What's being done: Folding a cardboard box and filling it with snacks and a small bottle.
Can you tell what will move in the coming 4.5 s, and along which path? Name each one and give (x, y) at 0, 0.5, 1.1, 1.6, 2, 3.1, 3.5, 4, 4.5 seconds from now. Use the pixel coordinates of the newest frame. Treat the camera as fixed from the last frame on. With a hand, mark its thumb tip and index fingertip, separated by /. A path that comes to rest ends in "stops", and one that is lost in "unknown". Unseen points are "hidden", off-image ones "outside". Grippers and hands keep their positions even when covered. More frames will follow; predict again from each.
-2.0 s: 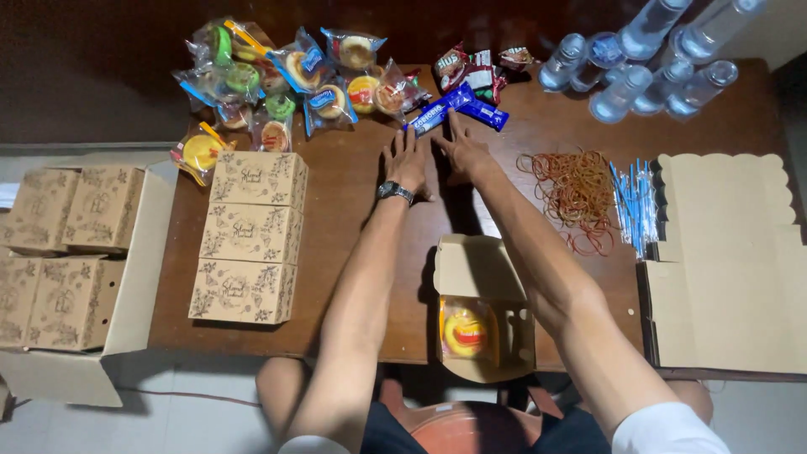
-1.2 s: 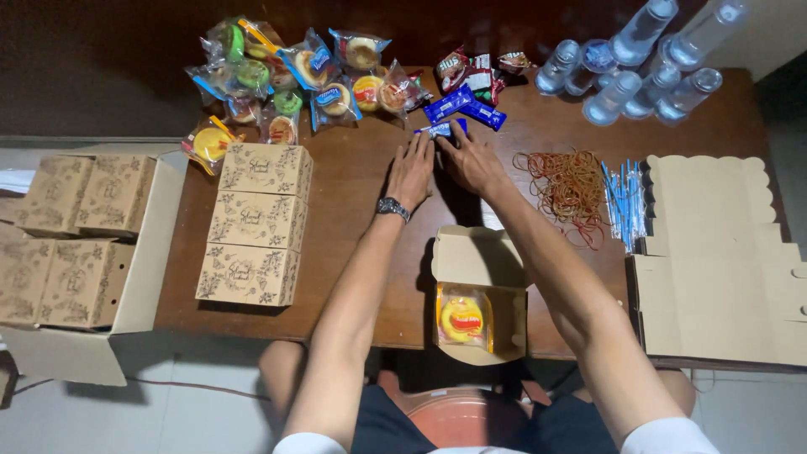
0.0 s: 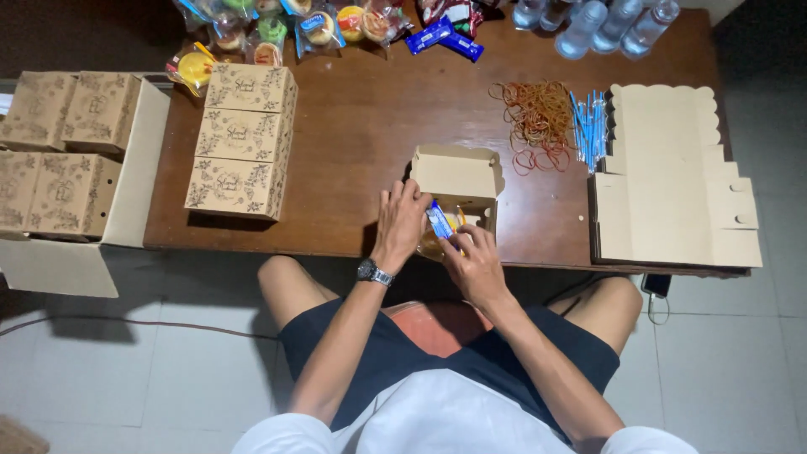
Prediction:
left hand: (422, 216)/(425, 209) (422, 220)/(427, 209) (432, 225)/(436, 205) (431, 228)/(437, 204) (429, 227)/(434, 205) (433, 227)/(435, 198) (481, 174)/(481, 154) (556, 86)/(554, 65) (586, 41)/outside
right hand: (444, 253)/(441, 243) (433, 236)/(429, 222) (432, 238)/(432, 207) (433, 241)/(438, 209) (435, 239)/(432, 206) (444, 229)/(445, 203) (486, 171)/(492, 149) (557, 91)/(586, 65) (574, 38)/(606, 15)

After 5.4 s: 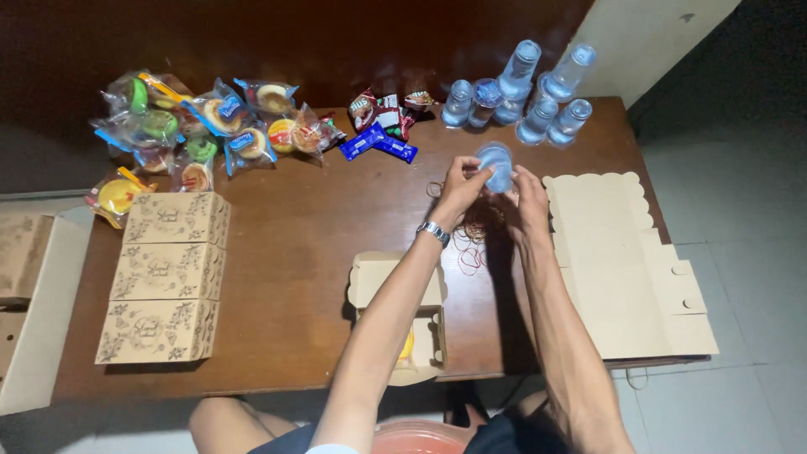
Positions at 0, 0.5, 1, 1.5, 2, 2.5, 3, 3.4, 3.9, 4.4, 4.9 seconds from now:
clear plastic water cup: (496, 168) (433, 289) (411, 360) (408, 365) (407, 368) (408, 372) (406, 364) stops
blue wrapped straw: hidden hidden hidden hidden hidden hidden hidden hidden hidden (512, 218) (470, 279)
left hand: (496, 167)/(481, 163) (424, 320)/(416, 247) (406, 395)/(410, 317) (406, 397)/(410, 325) (405, 394)/(408, 323) (398, 373)/(398, 327) (378, 360)/(343, 316) (365, 343)/(334, 311) (446, 267)/(454, 257) (467, 268)/(477, 259) (449, 289)/(469, 274)
right hand: (512, 171)/(516, 166) (448, 322)/(457, 298) (427, 396)/(432, 310) (428, 395)/(417, 322) (430, 388)/(415, 323) (428, 365)/(420, 331) (419, 339)/(440, 312) (452, 298)/(462, 291) (518, 220)/(520, 215) (512, 224)/(515, 220) (461, 287)/(461, 282)

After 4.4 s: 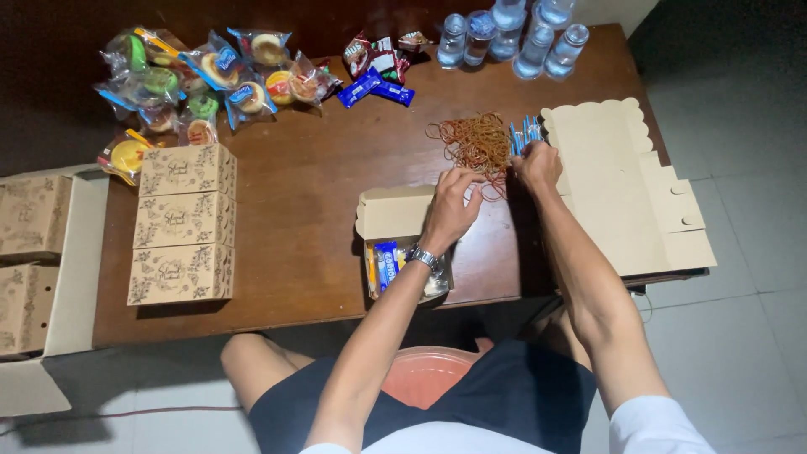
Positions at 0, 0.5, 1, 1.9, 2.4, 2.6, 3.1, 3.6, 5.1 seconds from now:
floral kraft cardboard snack box: (402, 247) (402, 247) (402, 247) (402, 247) (402, 247) (406, 251) (410, 242) (409, 251) (409, 268)
blue wrapped straw: (518, 151) (480, 200) (416, 265) (385, 261) (387, 267) (382, 268) (370, 276) (370, 276) hidden
left hand: (477, 191)/(486, 182) (461, 210)/(479, 192) (392, 264)/(401, 259) (375, 260)/(381, 252) (380, 255)/(384, 247) (363, 237)/(351, 217) (365, 220)/(352, 202) (362, 232)/(358, 211) (375, 288)/(363, 268)
right hand: (518, 158)/(521, 155) (472, 210)/(471, 207) (435, 276)/(432, 269) (406, 282)/(403, 271) (399, 280)/(398, 270) (393, 284)/(393, 274) (409, 257)/(409, 250) (458, 220)/(465, 194) (448, 275)/(457, 259)

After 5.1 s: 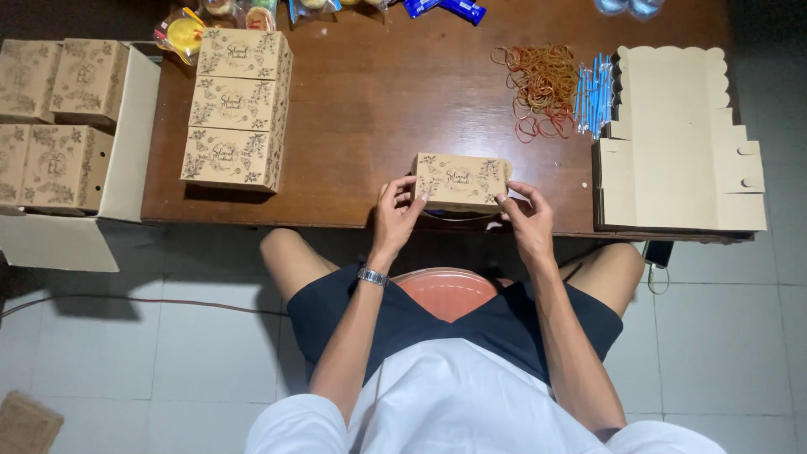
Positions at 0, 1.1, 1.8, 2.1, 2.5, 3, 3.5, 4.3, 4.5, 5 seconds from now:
floral kraft cardboard snack box: (460, 184) (462, 177) (465, 162) stops
left hand: (425, 198)/(415, 178) (425, 184)/(410, 175) (426, 169)/(415, 163) (428, 166)/(417, 159) (428, 171)/(417, 164) (426, 175)/(415, 169) (427, 174)/(419, 179) (426, 173)/(417, 183) (427, 178)/(417, 183) (426, 180)/(417, 176)
right hand: (499, 196)/(509, 184) (496, 185)/(513, 173) (499, 168)/(515, 159) (498, 167)/(518, 160) (497, 172)/(514, 159) (498, 176)/(505, 176) (498, 172)/(494, 179) (499, 172)/(495, 176) (501, 178)/(506, 183) (498, 180)/(505, 180)

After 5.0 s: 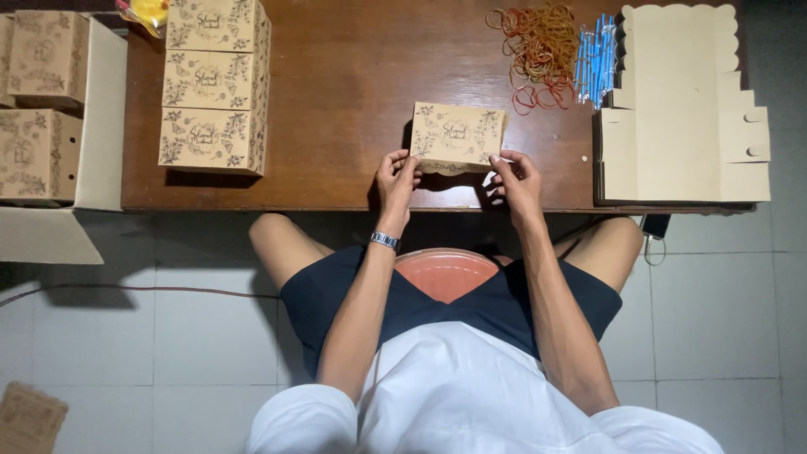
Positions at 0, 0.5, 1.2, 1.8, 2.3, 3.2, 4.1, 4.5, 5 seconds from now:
left hand: (418, 157)/(409, 152) (417, 151)/(408, 130) (424, 169)/(428, 140) (421, 171)/(425, 146) (423, 168)/(421, 141) (461, 162)/(451, 123) (454, 132)/(449, 97) (451, 137)/(421, 92) (452, 168)/(456, 115)
right hand: (494, 154)/(501, 154) (495, 157)/(499, 134) (458, 170)/(461, 146) (460, 172)/(457, 154) (447, 165)/(453, 139) (457, 166)/(475, 120) (451, 134)/(461, 99) (456, 151)/(492, 90) (468, 170)/(485, 99)

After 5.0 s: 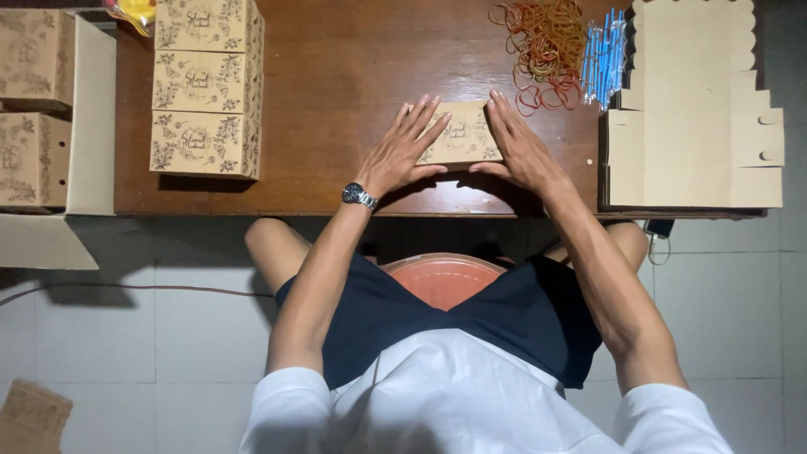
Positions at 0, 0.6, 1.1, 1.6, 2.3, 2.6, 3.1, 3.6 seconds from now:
left hand: (450, 172)/(454, 117) (465, 162)/(468, 134) (412, 169)/(418, 152) (445, 168)/(449, 163) (419, 166)/(426, 161) (409, 143)/(403, 119) (429, 136)/(408, 101) (430, 135)/(404, 107)
right hand: (467, 174)/(485, 101) (468, 163)/(466, 132) (507, 158)/(498, 151) (465, 161)/(462, 161) (489, 155)/(485, 155) (506, 136)/(507, 120) (479, 133)/(498, 100) (481, 133)/(504, 104)

